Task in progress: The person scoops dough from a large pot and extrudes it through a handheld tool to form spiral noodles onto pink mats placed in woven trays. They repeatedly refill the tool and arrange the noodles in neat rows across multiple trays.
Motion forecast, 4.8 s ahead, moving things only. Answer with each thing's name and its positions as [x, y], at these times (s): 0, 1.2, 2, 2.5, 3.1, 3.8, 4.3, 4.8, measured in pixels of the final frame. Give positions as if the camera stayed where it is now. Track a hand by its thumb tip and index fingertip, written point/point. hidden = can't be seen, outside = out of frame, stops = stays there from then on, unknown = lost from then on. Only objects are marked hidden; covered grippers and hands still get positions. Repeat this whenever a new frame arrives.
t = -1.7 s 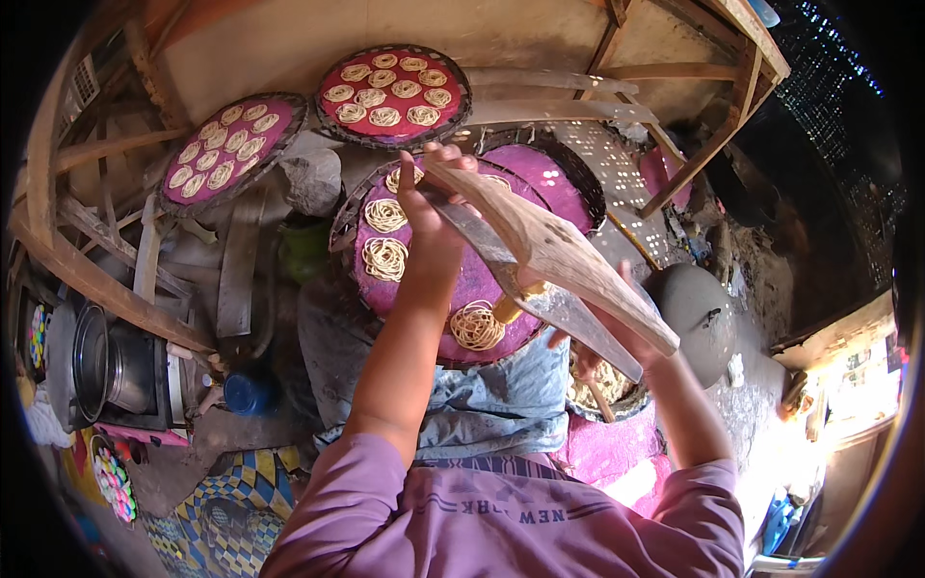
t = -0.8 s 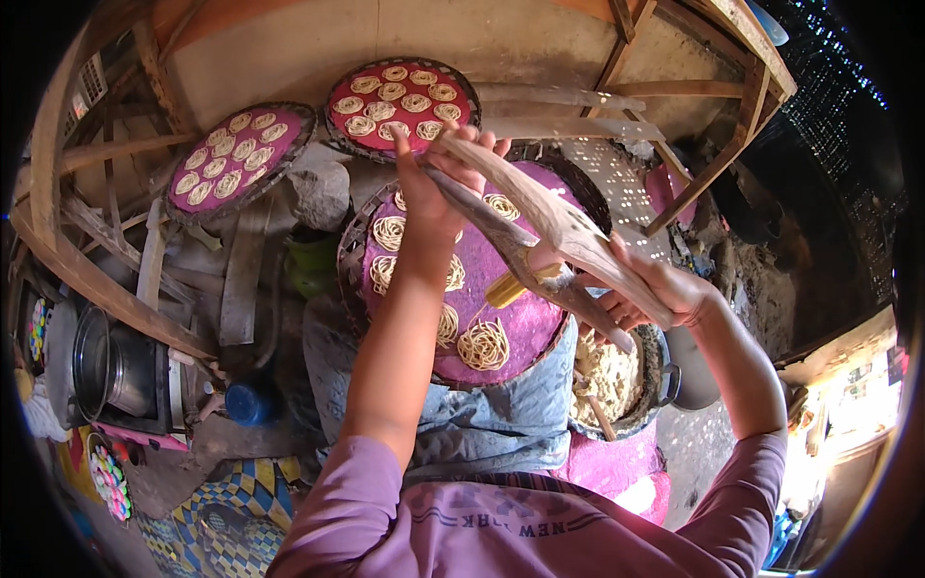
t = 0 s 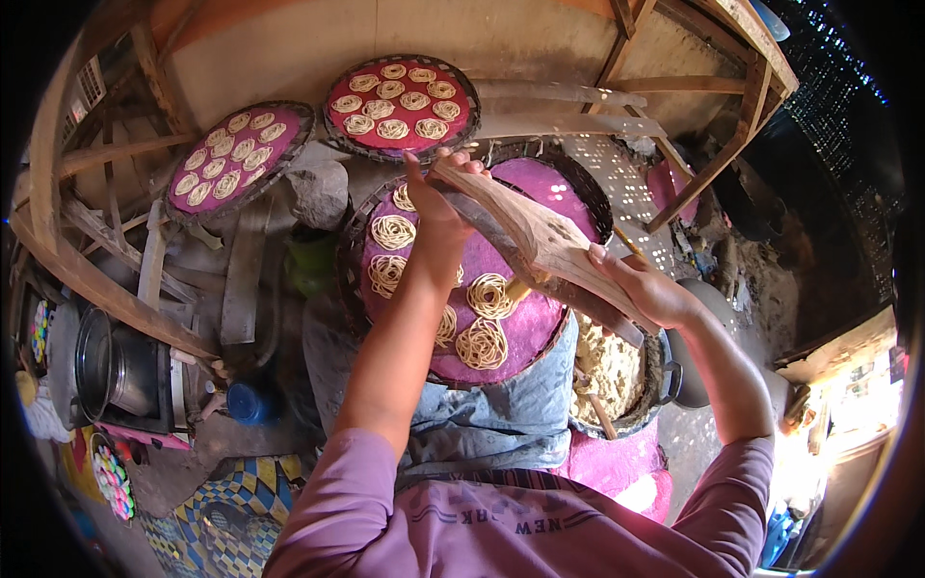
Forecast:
wooden noodle press with brass barrel: [532, 275] [504, 222] [513, 229] [499, 210] [548, 211] [551, 225] [533, 214] [569, 257]
wooden press handle with white plunger: [549, 241] [514, 195] [517, 198] [499, 179] [557, 185] [553, 197] [537, 184] [580, 232]
left hand: [400, 152]/[439, 155] [382, 121]/[420, 122] [393, 136]/[413, 137] [352, 114]/[379, 123] [433, 116]/[469, 118] [436, 127]/[455, 136] [401, 98]/[429, 113] [438, 149]/[472, 156]
right hand: [600, 252]/[582, 289] [556, 197]/[552, 250] [585, 190]/[537, 236] [522, 213]/[514, 224] [603, 184]/[602, 241] [605, 199]/[553, 226] [588, 206]/[564, 221] [623, 231]/[623, 288]

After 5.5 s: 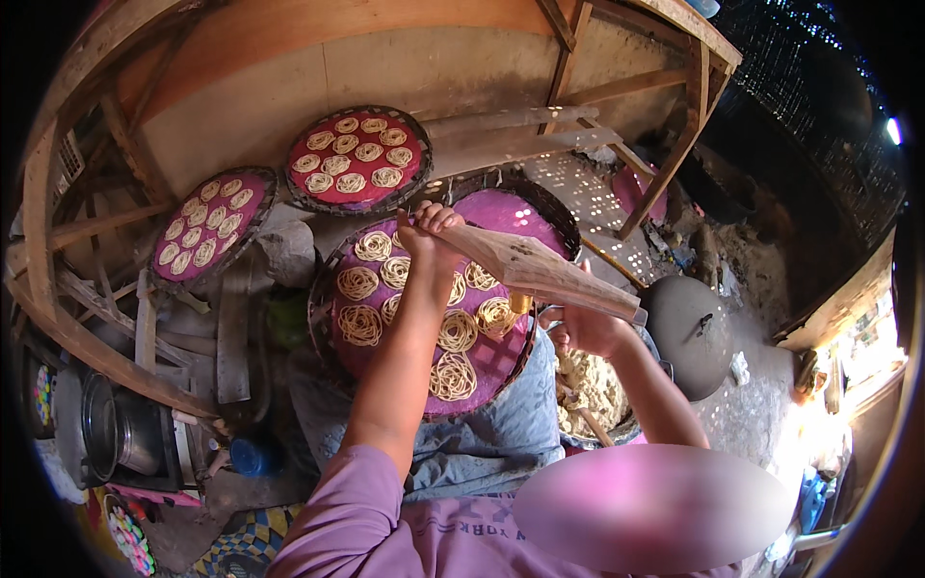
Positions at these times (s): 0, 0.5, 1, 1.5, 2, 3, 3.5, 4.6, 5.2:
wooden noodle press with brass barrel: [523, 293] [470, 268] [365, 445] [417, 497] [419, 500] [441, 465] [603, 422] [570, 212] [118, 431]
wooden press handle with white plunger: [528, 266] [475, 241] [367, 429] [424, 492] [426, 493] [447, 446] [635, 421] [596, 285] [256, 429]
left hand: [400, 209]/[415, 219] [309, 182]/[327, 207] [134, 355]/[188, 377] [446, 494]/[441, 465] [452, 497]/[450, 471] [462, 460]/[466, 444] [609, 443]/[598, 445] [564, 220]/[550, 216] [118, 401]/[126, 375]
right hand: [589, 259]/[540, 298] [517, 303]/[510, 296] [458, 447]/[441, 409] [522, 315]/[504, 309] [519, 315]/[498, 307] [525, 441]/[514, 416] [627, 464]/[635, 428] [579, 417]/[590, 411] [447, 422]/[444, 415]

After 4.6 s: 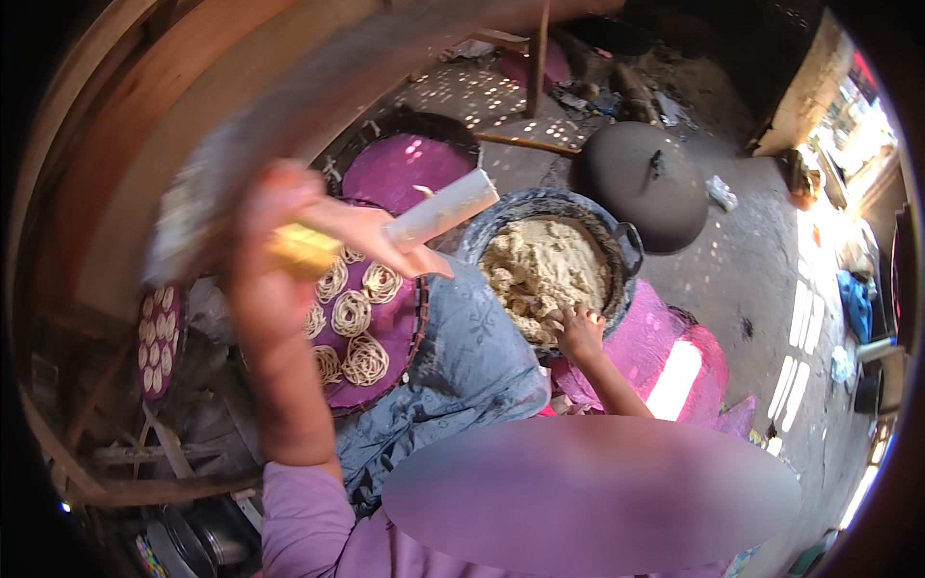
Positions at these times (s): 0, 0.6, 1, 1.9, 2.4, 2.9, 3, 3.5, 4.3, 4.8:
wooden noodle press with brass barrel: [282, 188] [150, 532] [189, 469] [397, 251] [470, 158] [482, 179] [449, 160] [496, 175] [484, 130] [268, 77]
wooden press handle with white plunger: [369, 234] [229, 485] [263, 468] [261, 191] [357, 197] [342, 186] [321, 192] [352, 184] [357, 183] [416, 213]
wooden dough spatula: [561, 318] [569, 327] [569, 320] [566, 326] [561, 209] [548, 211] [579, 206] [558, 198] [547, 204] [548, 254]
left hand: [270, 206]/[269, 207] [140, 513]/[136, 494] [194, 450]/[180, 450] [383, 219]/[375, 209] [494, 150]/[473, 127] [484, 175]/[471, 158] [463, 159]/[448, 145] [478, 146]/[479, 142] [489, 130]/[475, 111] [315, 81]/[312, 78]
right hand: [550, 324]/[560, 312] [412, 392]/[407, 386] [561, 319]/[568, 307] [576, 325]/[577, 338] [586, 263]/[586, 226] [629, 256]/[603, 218] [664, 252]/[643, 212] [633, 234]/[612, 196] [578, 234]/[563, 210] [571, 258]/[521, 249]

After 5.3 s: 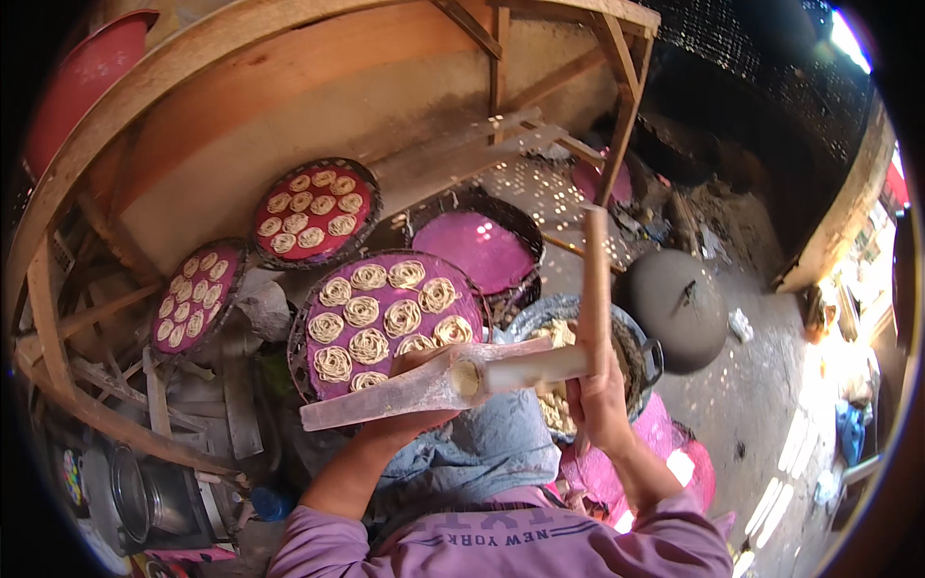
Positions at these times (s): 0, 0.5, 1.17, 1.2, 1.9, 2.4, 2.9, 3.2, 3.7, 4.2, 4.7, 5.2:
wooden noodle press with brass barrel: [451, 380] [464, 450] [333, 378] [330, 378] [255, 418] [227, 467] [236, 461] [262, 463] [366, 428] [351, 356] [320, 356] [338, 351]
wooden press handle with white plunger: [594, 340] [507, 422] [273, 326] [270, 331] [209, 387] [181, 448] [198, 440] [238, 434] [382, 341] [348, 313] [324, 315] [342, 314]
wooden dough spatula: [583, 388] [581, 422] stops
round pink mesh mat: [636, 460] [636, 460] [634, 462] [634, 462] [553, 291] [371, 241] [399, 337] [394, 338] [377, 351] stops
left hand: [474, 387]/[469, 357] [488, 485]/[497, 457] [331, 389]/[330, 404] [323, 391]/[323, 406] [271, 413]/[270, 413] [238, 456]/[237, 457] [255, 453]/[252, 453] [286, 462]/[280, 458] [206, 382]/[259, 303] [232, 308]/[247, 293] [205, 309]/[222, 298] [231, 303]/[258, 285]
right hand: [582, 384]/[577, 340] [532, 461]/[542, 398] [599, 467]/[607, 461] [613, 465]/[615, 462] [556, 298]/[556, 267] [446, 166]/[445, 166] [451, 276]/[451, 271] [440, 285]/[453, 241] [454, 363]/[430, 446] [385, 304]/[414, 347] [369, 306]/[404, 348] [384, 328]/[408, 356]

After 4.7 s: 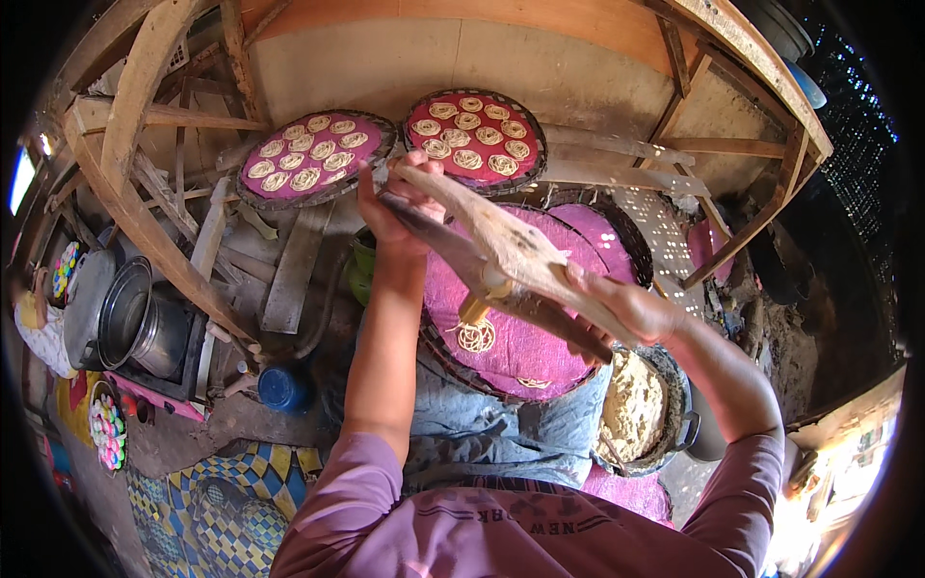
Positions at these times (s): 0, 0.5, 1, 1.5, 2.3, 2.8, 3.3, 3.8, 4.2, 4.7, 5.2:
wooden noodle press with brass barrel: [488, 285] [497, 286] [515, 278] [518, 269] [456, 253] [483, 261] [491, 260] [503, 246] [498, 231] [455, 219] [471, 228]
wooden press handle with white plunger: [517, 247] [522, 254] [545, 250] [554, 247] [471, 222] [495, 230] [508, 234] [525, 227] [533, 209] [468, 193] [481, 199]
left hand: [359, 169]/[397, 168] [389, 178]/[434, 177] [475, 249]/[481, 271] [463, 354]/[450, 303] [336, 167]/[380, 165] [353, 167]/[391, 168] [459, 232]/[471, 250] [458, 254]/[460, 251] [369, 155]/[422, 129] [356, 149]/[389, 144] [365, 149]/[397, 146]
right hand: [582, 265]/[564, 317] [574, 291]/[553, 324] [596, 296]/[570, 311] [599, 299]/[570, 304] [530, 234]/[523, 289] [547, 241]/[551, 297] [562, 255]/[552, 298] [571, 252]/[555, 285] [579, 232]/[556, 275] [512, 192]/[513, 245] [526, 198]/[539, 253]

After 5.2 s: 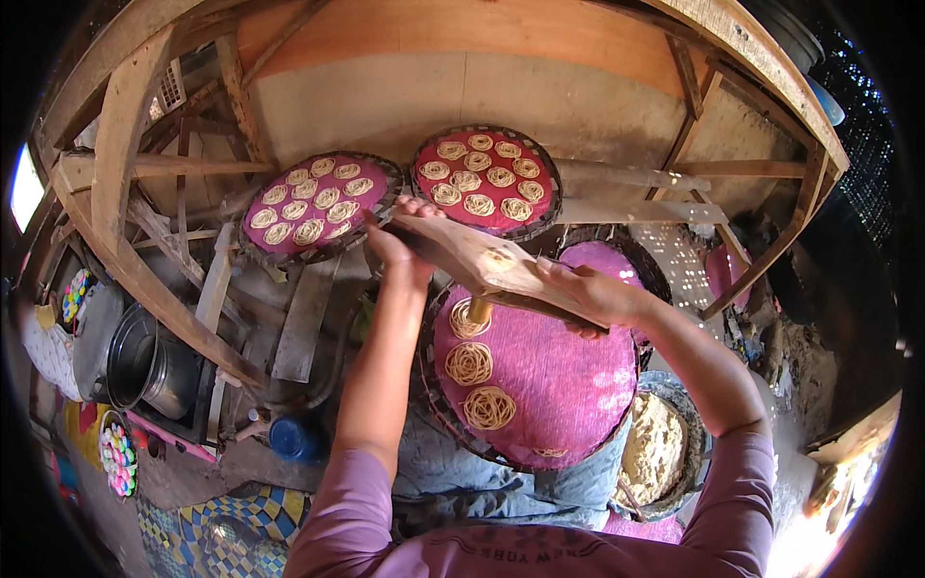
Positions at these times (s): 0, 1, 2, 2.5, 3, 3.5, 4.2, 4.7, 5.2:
wooden noodle press with brass barrel: [484, 293] [515, 276] [514, 256] [526, 261] [536, 258] [553, 246] [552, 260] [572, 264] [575, 264]
wooden press handle with white plunger: [494, 262] [534, 260] [523, 230] [538, 239] [553, 239] [576, 230] [566, 239] [584, 245] [591, 245]
left hand: [368, 204]/[402, 202] [473, 275]/[473, 277] [409, 172]/[434, 173] [426, 176]/[459, 178] [510, 225]/[518, 265] [513, 262]/[501, 238] [460, 164]/[482, 180] [477, 167]/[497, 184] [557, 232]/[555, 251]
right hand: [542, 262]/[556, 319] [578, 282]/[571, 322] [562, 227]/[574, 276] [575, 244]/[581, 291] [593, 253]/[582, 293] [615, 248]/[599, 287] [603, 239]/[610, 290] [618, 245]/[623, 294] [629, 252]/[624, 298]

